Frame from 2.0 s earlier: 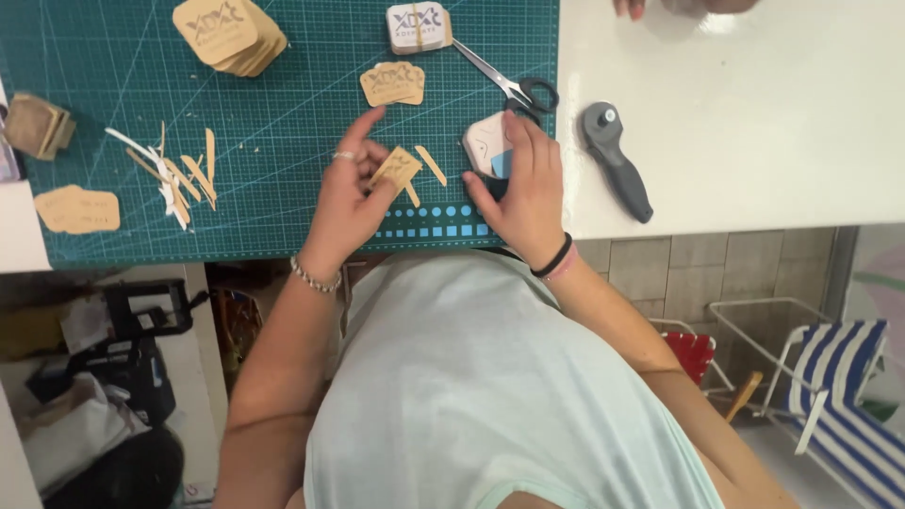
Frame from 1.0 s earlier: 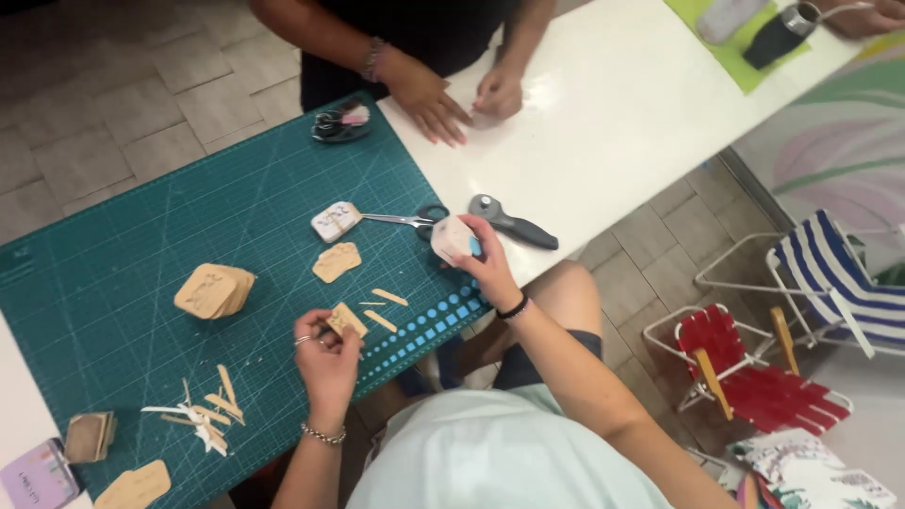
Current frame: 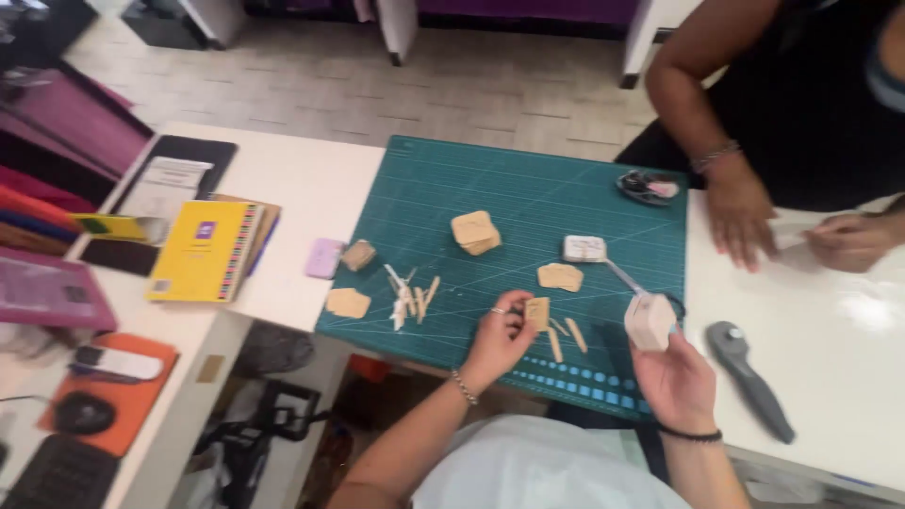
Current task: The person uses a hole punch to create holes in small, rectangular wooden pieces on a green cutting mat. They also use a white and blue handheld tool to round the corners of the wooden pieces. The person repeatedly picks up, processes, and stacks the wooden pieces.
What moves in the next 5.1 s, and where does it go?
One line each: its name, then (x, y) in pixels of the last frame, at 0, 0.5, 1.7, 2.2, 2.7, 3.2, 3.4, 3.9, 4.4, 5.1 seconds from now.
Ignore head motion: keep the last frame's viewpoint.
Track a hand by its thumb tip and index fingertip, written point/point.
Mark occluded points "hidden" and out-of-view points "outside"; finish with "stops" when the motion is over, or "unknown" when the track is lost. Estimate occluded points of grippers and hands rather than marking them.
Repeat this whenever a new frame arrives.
white and blue corner punch: (649, 322) (575, 273) (539, 293) (542, 290) (546, 284) (546, 284) stops
small tan printed tag: (536, 314) (514, 297) (504, 291) (504, 290) (508, 290) (518, 293) (517, 296) (511, 303) (514, 309) (501, 296)
left hand: (534, 325)/(533, 300) (512, 301)/(495, 290) (509, 300)/(489, 291) (509, 299)/(489, 292) (510, 295)/(491, 287) (515, 295)/(511, 284) (513, 296)/(511, 285) (510, 300)/(502, 282) (511, 306)/(505, 292) (504, 300)/(487, 289)
right hand: (674, 334)/(657, 298) (579, 292)/(569, 274) (541, 313)/(552, 272) (545, 313)/(558, 273) (550, 305)/(563, 266) (549, 305)/(563, 264) stops

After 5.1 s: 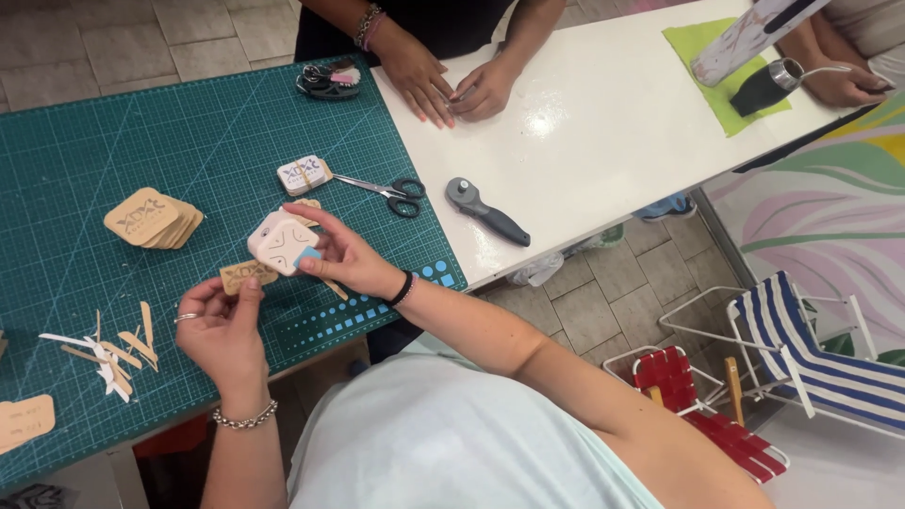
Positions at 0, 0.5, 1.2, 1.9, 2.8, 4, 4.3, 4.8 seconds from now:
white and blue corner punch: (284, 243) (280, 252) (287, 239) (286, 239) (285, 250) (279, 253) (289, 256) (332, 209)
small tan printed tag: (247, 276) (247, 278) (244, 280) (259, 282) (268, 287) (266, 292) (274, 296) (267, 285)
left hand: (254, 278)/(225, 278) (250, 278)/(230, 287) (243, 281)/(227, 288) (260, 283)/(236, 278) (270, 286)/(248, 279) (265, 287)/(249, 282) (274, 288)/(256, 288) (263, 281)/(242, 278)
right hand: (299, 262)/(285, 199) (298, 271)/(281, 211) (301, 259)/(296, 200) (306, 258)/(293, 212) (302, 268)/(293, 234) (297, 272)/(284, 235) (304, 273)/(299, 239) (344, 216)/(337, 190)

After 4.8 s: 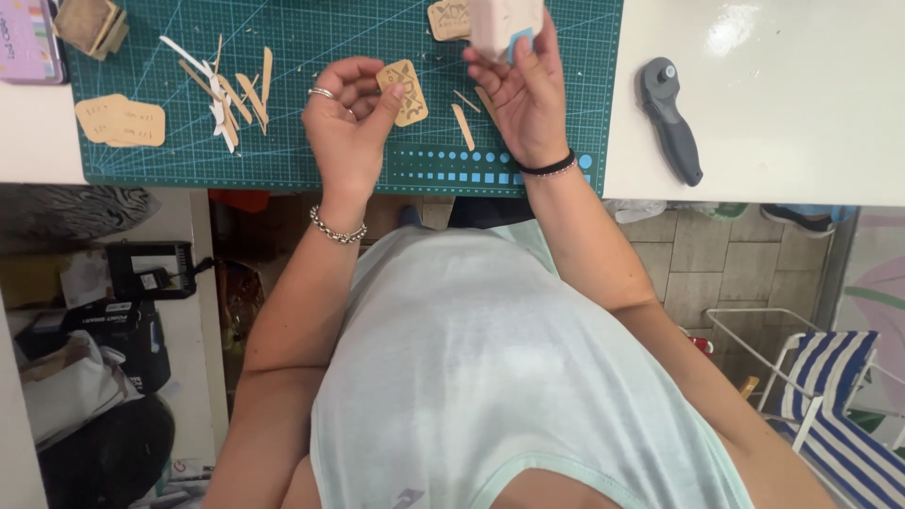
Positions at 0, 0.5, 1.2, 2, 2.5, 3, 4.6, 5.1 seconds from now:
white and blue corner punch: (505, 27) (444, 55) (559, 9) (580, 28) stops
small tan printed tag: (403, 92) (412, 98) (410, 80) (459, 13) (458, 14) hidden hidden hidden
small stack of tan tags: (448, 20) (448, 20) (448, 20) (448, 20) (457, 15) (460, 4) outside hidden
left hand: (401, 85)/(381, 69) (421, 77)/(375, 68) (406, 61)/(410, 40) (462, 37)/outside (454, 40)/outside (451, 28)/outside outside unknown
right hand: (520, 43)/(520, 3) (456, 88)/(461, 21) (559, 44)/(585, 0) (580, 45)/(617, 8) (517, 40)/(527, 1) (489, 10)/(478, 3) (467, 18)/outside (470, 16)/outside

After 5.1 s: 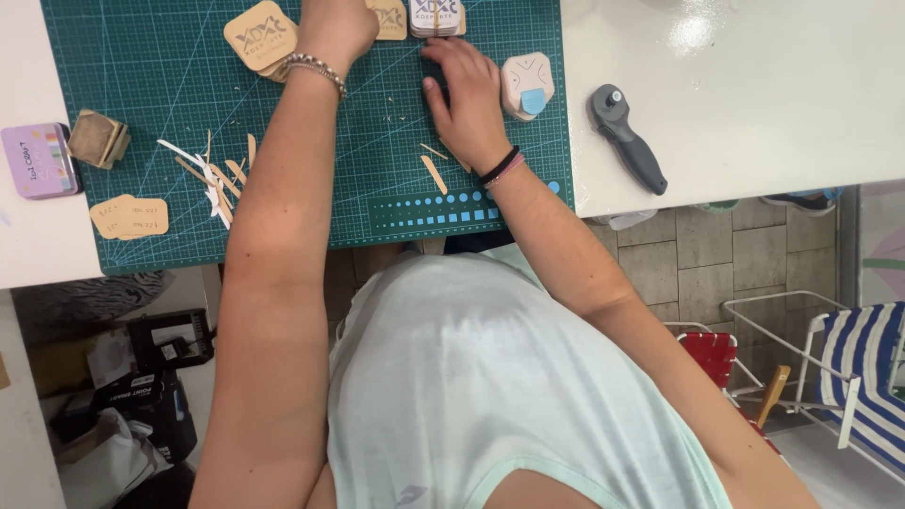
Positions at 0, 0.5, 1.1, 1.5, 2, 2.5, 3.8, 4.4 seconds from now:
few tan offcut strips: (437, 170) (437, 170) (437, 170) (437, 170) (437, 170) (311, 161) hidden hidden
right hand: (429, 79)/(423, 54) (473, 161)/(479, 116) (352, 173)/(360, 83) (256, 168)/(250, 120) (321, 126)/(328, 30) (294, 186)/(289, 91) (205, 159)/(201, 81) (175, 150)/(167, 100)

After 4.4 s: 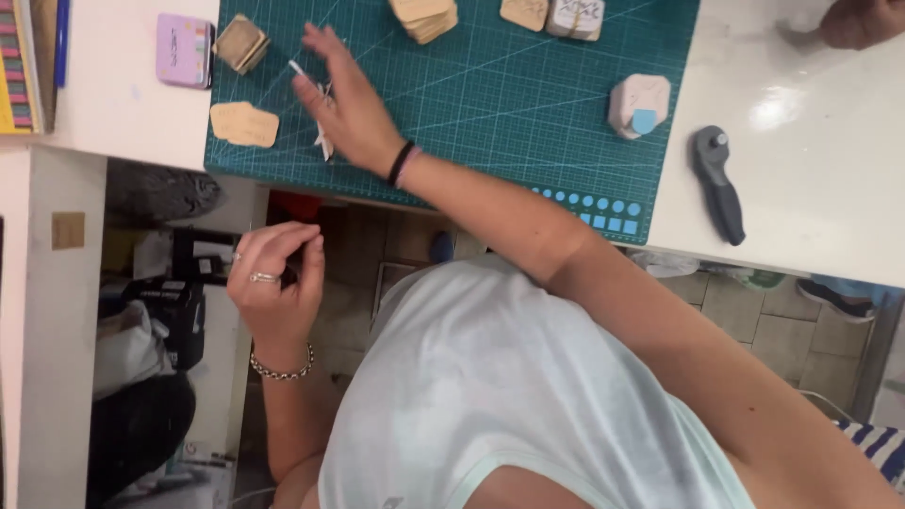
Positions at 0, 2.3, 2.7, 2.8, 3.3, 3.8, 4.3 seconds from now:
square tan printed tag: (421, 9) hidden (486, 30) (517, 83) (516, 137) (513, 142) (509, 140)
gray rotary cutter: (717, 182) (717, 182) (717, 182) (717, 182) (717, 161) (580, 189) (551, 173)
pile of tan and white scraps: (322, 120) (381, 72) stops
right hand: (301, 84)/(304, 37) (567, 127)/(548, 125) (561, 129)/(551, 126) (565, 135)/(562, 131) (702, 174)/(739, 151) (577, 203)/(593, 192) (545, 186)/(557, 183)

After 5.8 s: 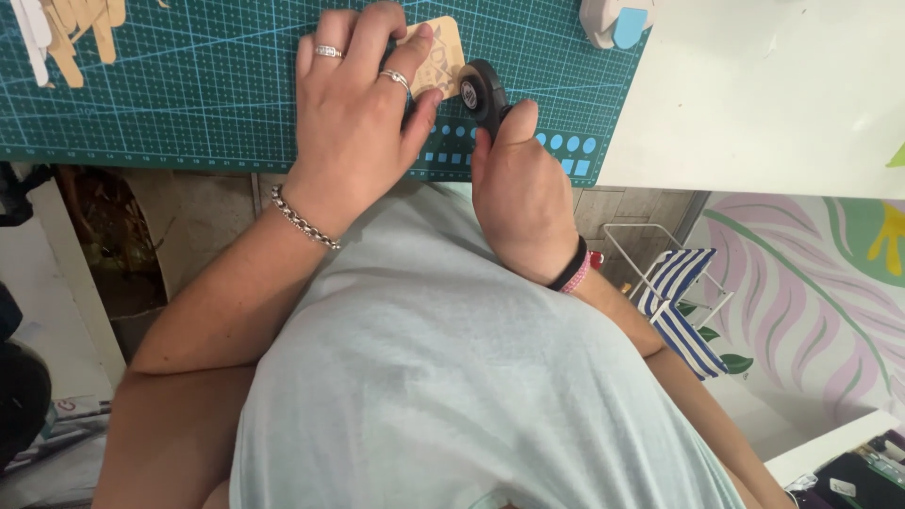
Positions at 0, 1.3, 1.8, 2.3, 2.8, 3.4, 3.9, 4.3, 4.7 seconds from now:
square tan printed tag: (437, 57) (435, 57) (432, 63) (426, 76) (410, 62) (404, 72) stops
gray rotary cutter: (491, 107) (483, 68) (474, 13) (523, 47) (568, 33) (633, 64) (655, 76) (647, 74) (613, 163)
left hand: (433, 89)/(427, 35) (429, 91)/(425, 31) (425, 96)/(422, 35) (428, 112)/(416, 44) (427, 102)/(415, 31) (409, 107)/(424, 34) (403, 113)/(419, 40) stops
right hand: (479, 136)/(513, 134) (474, 101)/(510, 99) (463, 43)/(498, 33) (466, 84)/(533, 44) (513, 39)/(538, 24) (554, 64)/(566, 55) (572, 68)/(587, 66) (571, 66)/(585, 70) (532, 152)/(567, 130)

